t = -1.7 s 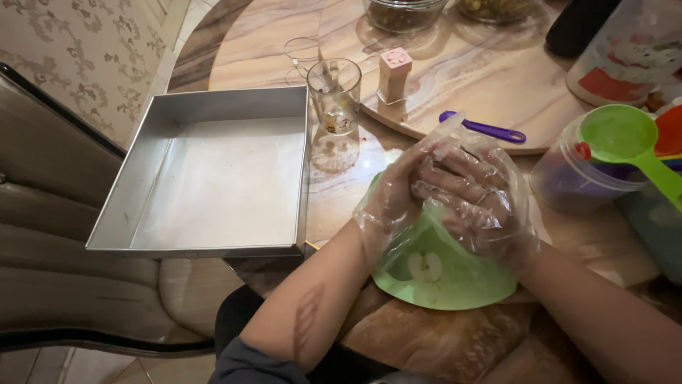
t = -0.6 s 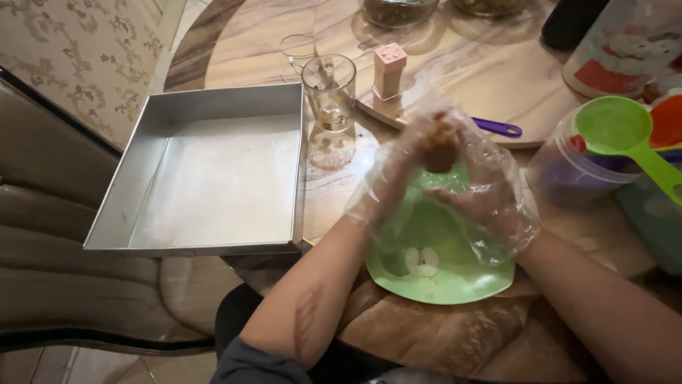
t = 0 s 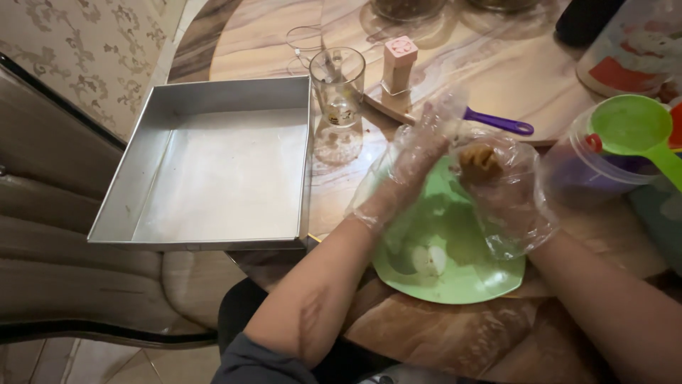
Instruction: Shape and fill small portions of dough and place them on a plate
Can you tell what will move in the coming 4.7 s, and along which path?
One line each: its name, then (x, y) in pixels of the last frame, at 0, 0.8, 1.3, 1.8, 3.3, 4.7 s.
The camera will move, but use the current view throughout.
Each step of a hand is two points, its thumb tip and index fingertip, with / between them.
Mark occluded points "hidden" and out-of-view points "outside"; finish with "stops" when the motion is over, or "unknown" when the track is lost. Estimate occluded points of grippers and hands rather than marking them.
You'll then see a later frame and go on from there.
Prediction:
brown dough lump: (480, 164) (495, 170) (457, 144) (430, 174) (440, 160) (471, 166)
left hand: (449, 139)/(468, 104) (465, 151)/(495, 126) (480, 163)/(472, 120) (462, 155)/(450, 135) (454, 129)/(453, 143) (444, 161)/(449, 151)
right hand: (494, 145)/(466, 146) (468, 174)/(459, 160) (443, 183)/(442, 149) (464, 165)/(476, 110) (459, 173)/(452, 135) (428, 166)/(448, 148)

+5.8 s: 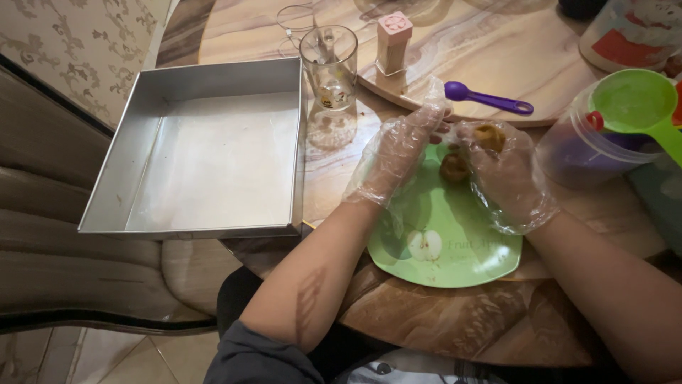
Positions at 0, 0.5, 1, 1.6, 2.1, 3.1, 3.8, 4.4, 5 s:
left hand: (453, 118)/(452, 117) (439, 134)/(455, 115) (438, 132)/(454, 112) (434, 130)/(451, 110) (438, 121)/(448, 105) (430, 111)/(440, 99) (430, 107)/(442, 100) (431, 107)/(441, 101) (427, 115)/(440, 102)
right hand: (455, 135)/(460, 129) (460, 129)/(466, 132) (468, 133)/(464, 137) (457, 143)/(462, 136) (442, 163)/(447, 137) (445, 177)/(453, 165) (454, 153)/(455, 152) (463, 153)/(459, 137) (453, 147)/(441, 142)

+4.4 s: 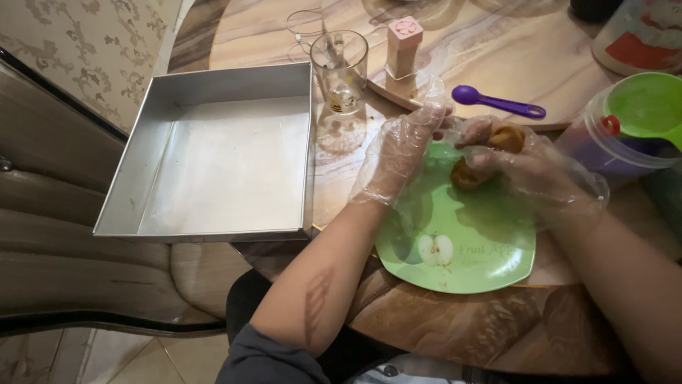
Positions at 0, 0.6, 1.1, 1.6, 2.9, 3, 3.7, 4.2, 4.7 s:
brown dough lump: (491, 151) (489, 155) (490, 155) (480, 153) (462, 153) (462, 153) (463, 155) (459, 159) (454, 163)
left hand: (440, 114)/(450, 107) (436, 121)/(449, 108) (441, 132)/(459, 115) (507, 170)/(496, 147) (461, 158)/(473, 138) (468, 161)/(477, 144) (484, 151)/(482, 128) (478, 144)/(474, 118) (464, 131)/(460, 110)
right hand: (472, 160)/(468, 143) (463, 153)/(450, 148) (475, 155)/(469, 145) (449, 170)/(455, 166) (467, 172)/(468, 173) (462, 168)/(464, 166) (455, 176)/(453, 161) (451, 162)/(456, 152) (447, 181)/(462, 158)

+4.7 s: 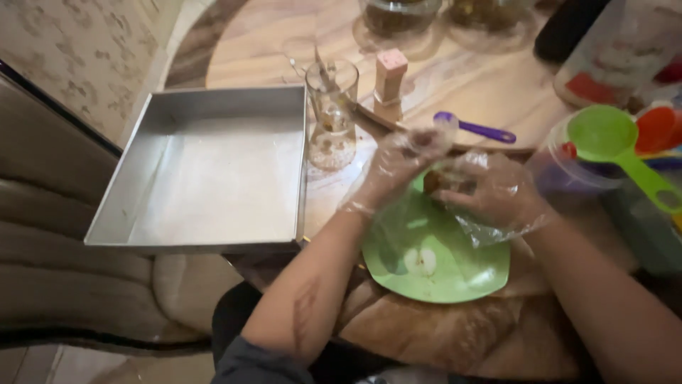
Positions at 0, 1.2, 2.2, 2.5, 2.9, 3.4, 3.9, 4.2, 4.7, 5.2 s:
brown dough lump: (438, 182) (422, 210) (443, 201) (443, 201) (443, 201) (443, 201) (451, 206) (446, 213) hidden hidden
left hand: (446, 153)/(443, 135) (389, 129)/(402, 126) (438, 143)/(434, 139) (437, 153)/(448, 149) (418, 186)/(415, 182) (417, 173)/(408, 181) (445, 187)/(436, 193) (443, 195)/(452, 194) (469, 197)/(482, 187) (467, 230)/(456, 219)
right hand: (431, 198)/(445, 178) (403, 219)/(419, 206) (505, 139)/(474, 122) (518, 131)/(494, 121) (515, 136)/(486, 123) (503, 133)/(478, 129) (498, 129)/(476, 126) (507, 139)/(479, 133) (500, 143)/(494, 133) (496, 124)/(485, 131)

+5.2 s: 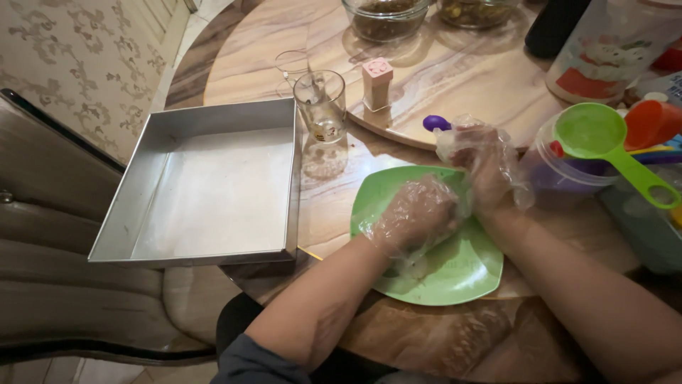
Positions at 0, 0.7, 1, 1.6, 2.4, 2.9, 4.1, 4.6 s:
brown dough lump: hidden hidden (419, 200) (406, 212) hidden hidden hidden hidden
left hand: (456, 228)/(445, 218) (462, 196)/(437, 210) (447, 158)/(425, 188) (410, 153)/(411, 175) (398, 133)/(413, 146) (463, 200)/(449, 202) (448, 208)/(429, 216) (397, 140)/(401, 153)
right hand: (485, 120)/(475, 127) (480, 119)/(465, 123) (447, 163)/(429, 149) (387, 217)/(401, 200) (394, 211)/(410, 206) (467, 161)/(464, 146) (483, 143)/(490, 129) (418, 166)/(426, 138)

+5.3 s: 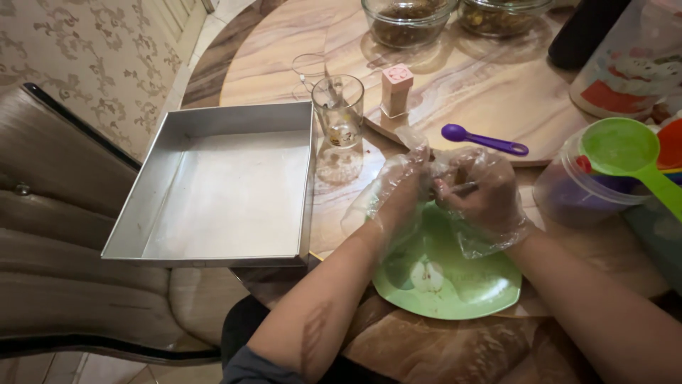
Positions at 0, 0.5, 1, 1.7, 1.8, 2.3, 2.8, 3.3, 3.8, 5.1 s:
brown dough lump: (432, 186) hidden hidden (430, 170) (432, 172) (433, 183) (416, 198) (398, 180) (446, 158) (453, 170)
left hand: (430, 162)/(444, 167) (407, 136)/(438, 157) (419, 138)/(450, 159) (405, 138)/(433, 145) (403, 138)/(434, 146) (414, 141)/(425, 155) (398, 135)/(409, 163) (394, 131)/(399, 159) (422, 138)/(446, 127) (402, 131)/(419, 134)
right hand: (430, 176)/(451, 179) (429, 176)/(445, 178) (447, 167)/(475, 173) (443, 206)/(446, 148) (451, 205)/(457, 143) (489, 148)/(514, 108) (485, 147)/(499, 113) (457, 200)/(455, 136) (422, 190)/(451, 122) (434, 182)/(453, 179)

